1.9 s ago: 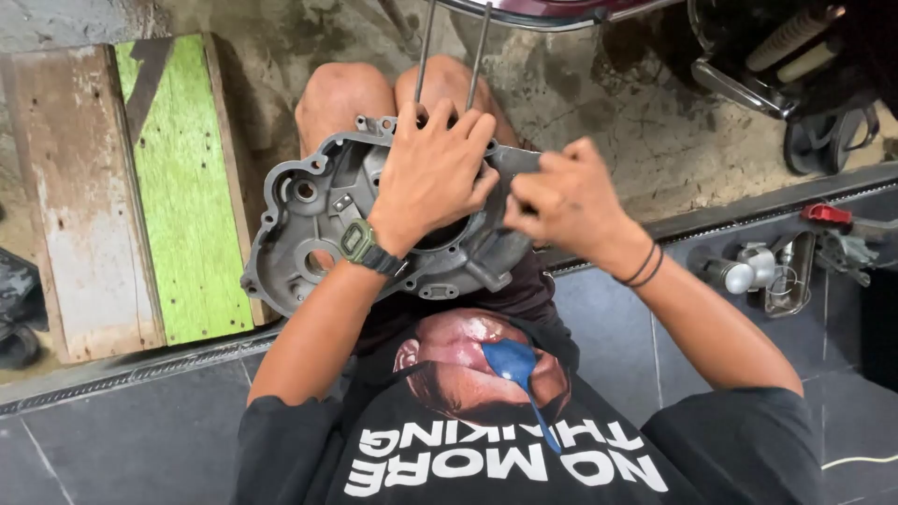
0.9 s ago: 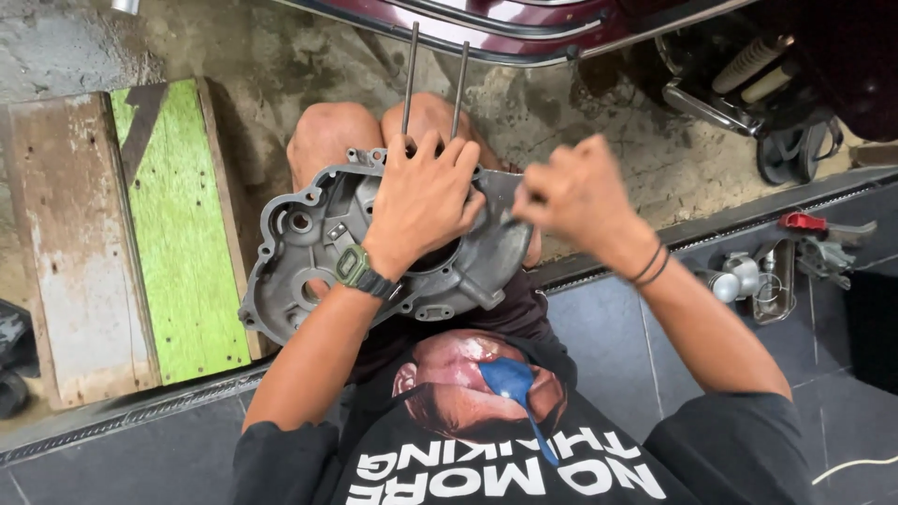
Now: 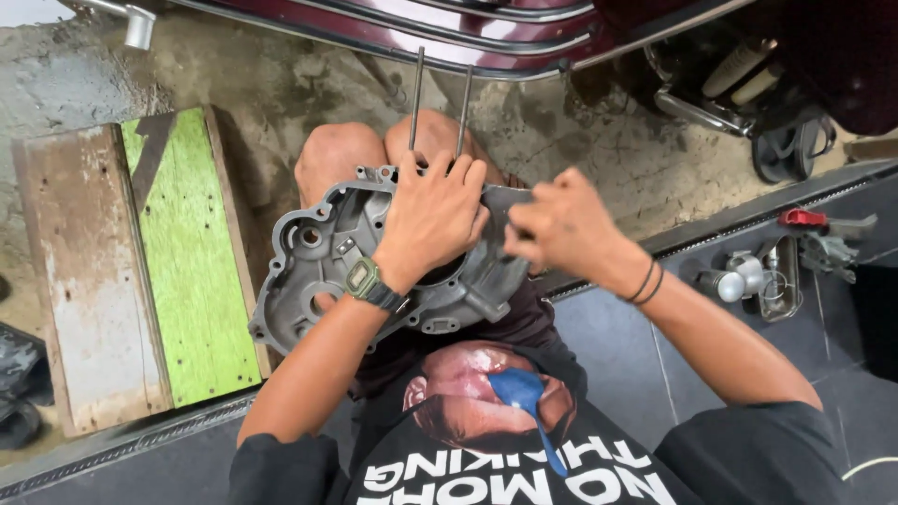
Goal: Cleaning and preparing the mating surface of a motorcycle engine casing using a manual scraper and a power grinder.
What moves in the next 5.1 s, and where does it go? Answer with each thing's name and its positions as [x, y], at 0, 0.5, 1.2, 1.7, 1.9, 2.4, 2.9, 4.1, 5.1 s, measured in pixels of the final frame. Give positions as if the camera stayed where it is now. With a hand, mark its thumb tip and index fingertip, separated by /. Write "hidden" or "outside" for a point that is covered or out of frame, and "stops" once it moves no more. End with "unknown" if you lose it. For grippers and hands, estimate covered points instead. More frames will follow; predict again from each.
dark metal hand scraper: [509, 245] [535, 200] [500, 251] [526, 191] [511, 210] [493, 243] [517, 226] [502, 230] [514, 230]
right hand: [501, 234]/[530, 233] [525, 189]/[555, 191] [495, 240]/[519, 235] [525, 162]/[556, 174] [500, 206]/[528, 203] [493, 242]/[510, 225] [512, 212]/[536, 206] [499, 210]/[525, 213] [510, 217]/[533, 221]

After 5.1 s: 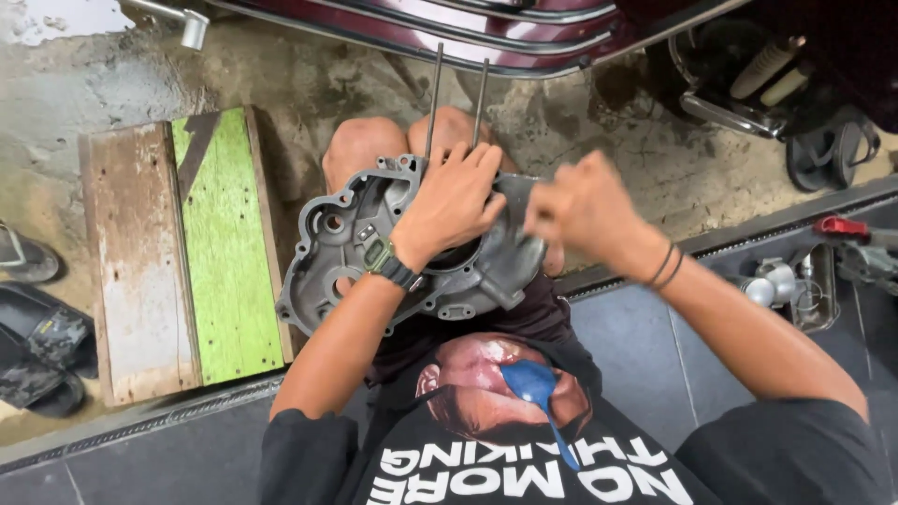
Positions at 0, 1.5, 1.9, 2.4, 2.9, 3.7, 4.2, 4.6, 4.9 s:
dark metal hand scraper: [533, 227] [552, 191] [546, 191] [543, 192] [529, 230] [532, 208] [515, 257] [545, 205] [541, 213]
right hand: [530, 214]/[553, 218] [548, 171]/[575, 175] [545, 168]/[572, 171] [537, 169]/[566, 173] [525, 206]/[553, 216] [528, 179]/[556, 191] [506, 239]/[532, 240] [539, 189]/[562, 194] [536, 195]/[562, 199]

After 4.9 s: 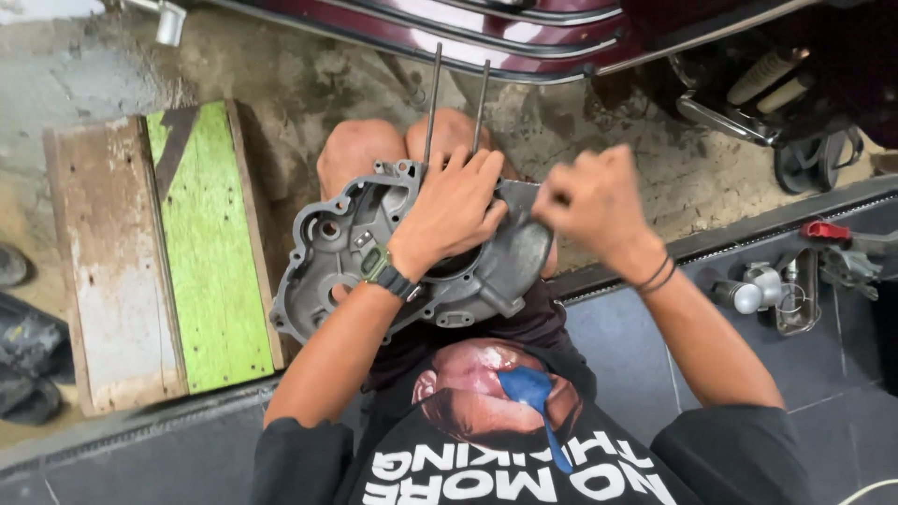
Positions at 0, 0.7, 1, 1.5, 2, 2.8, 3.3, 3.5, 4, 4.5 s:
dark metal hand scraper: [540, 213] [531, 224] [527, 239] [541, 203] [519, 240] [518, 232] [542, 198] [529, 217] [510, 243] [524, 223]
right hand: [536, 195]/[562, 199] [517, 212]/[547, 206] [516, 223]/[545, 221] [537, 172]/[570, 184] [509, 231]/[535, 225] [507, 223]/[539, 219] [535, 181]/[565, 183] [522, 200]/[552, 195] [497, 235]/[524, 227] [522, 205]/[548, 207]

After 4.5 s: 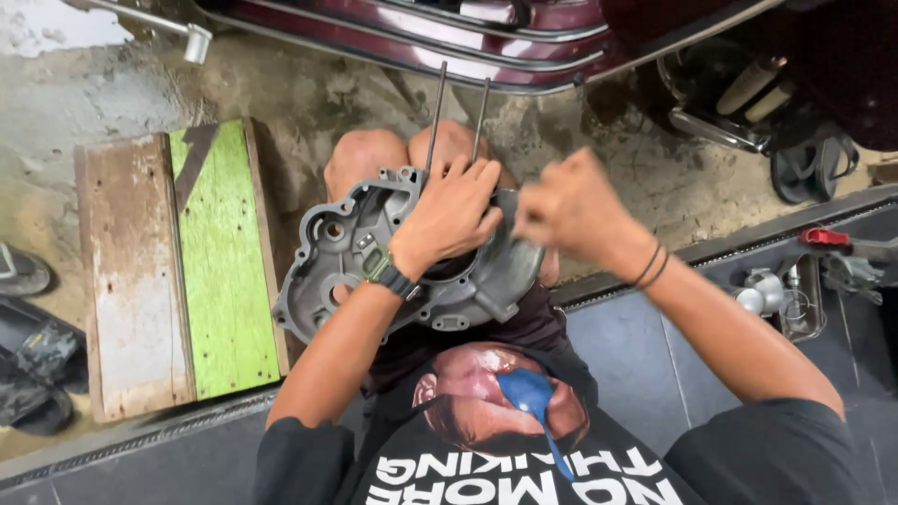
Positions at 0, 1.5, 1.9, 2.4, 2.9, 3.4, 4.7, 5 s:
dark metal hand scraper: [522, 233] [532, 229] [554, 182] [524, 232] [531, 221] [546, 209] [529, 216] [529, 262]
right hand: [520, 216]/[545, 217] [527, 210]/[557, 219] [559, 151]/[587, 161] [514, 220]/[543, 218] [519, 202]/[547, 205] [542, 192]/[570, 196] [550, 257]/[537, 214] [531, 277]/[540, 270]

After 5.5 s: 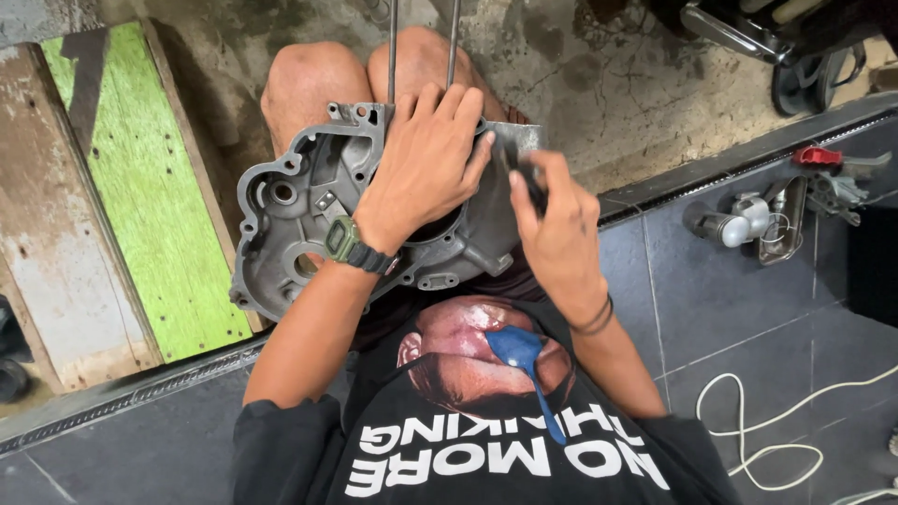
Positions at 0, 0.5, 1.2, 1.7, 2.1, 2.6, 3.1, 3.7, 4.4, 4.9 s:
dark metal hand scraper: [516, 168] [517, 190] [519, 140] [515, 140] [518, 151] [513, 185] [512, 167] [497, 207] [535, 144] [526, 137]
left hand: [487, 135]/[473, 105] [488, 128]/[476, 105] [487, 120]/[470, 95] [491, 121]/[476, 98] [485, 120]/[470, 96] [475, 121]/[462, 96] stops
right hand: [515, 181]/[527, 156] [517, 201]/[515, 171] [519, 153]/[519, 123] [519, 145]/[515, 117] [519, 159]/[517, 131] [513, 192]/[517, 183] [519, 181]/[513, 161] [503, 217]/[501, 206] [530, 150]/[524, 131] [523, 144]/[514, 124]

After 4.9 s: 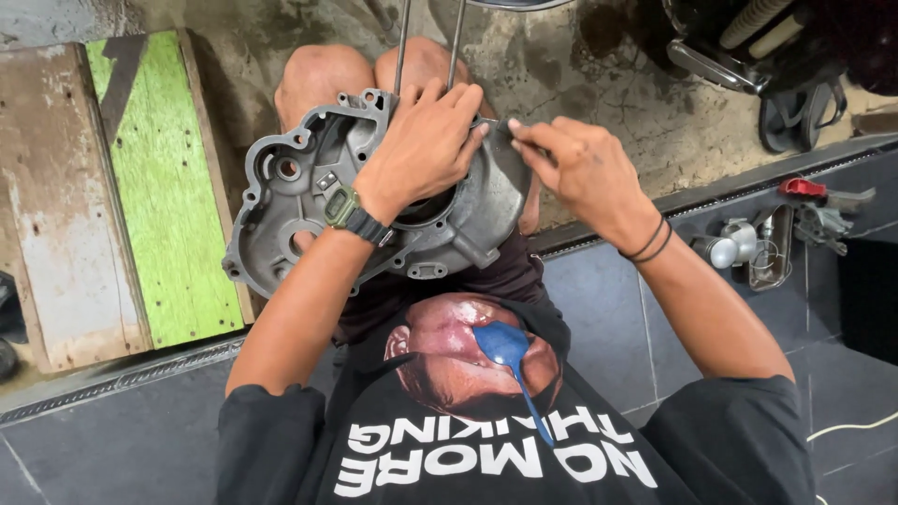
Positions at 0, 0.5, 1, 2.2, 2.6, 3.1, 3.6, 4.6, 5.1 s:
dark metal hand scraper: [525, 143] [529, 139] [515, 154] [499, 206] [524, 174] [511, 182] [522, 170] [494, 209] [496, 222]
left hand: [480, 126]/[475, 100] [481, 125]/[474, 101] [483, 125]/[476, 101] [473, 139]/[467, 126] [470, 100]/[456, 50] outside outside [471, 128]/[454, 104] [474, 137]/[455, 116]
right hand: [522, 150]/[514, 130] [528, 142]/[525, 125] [521, 164]/[516, 146] [504, 218]/[505, 212] [523, 186]/[527, 179] [513, 197]/[516, 190] [519, 181]/[515, 169] [503, 220]/[509, 216] [504, 232]/[503, 224]

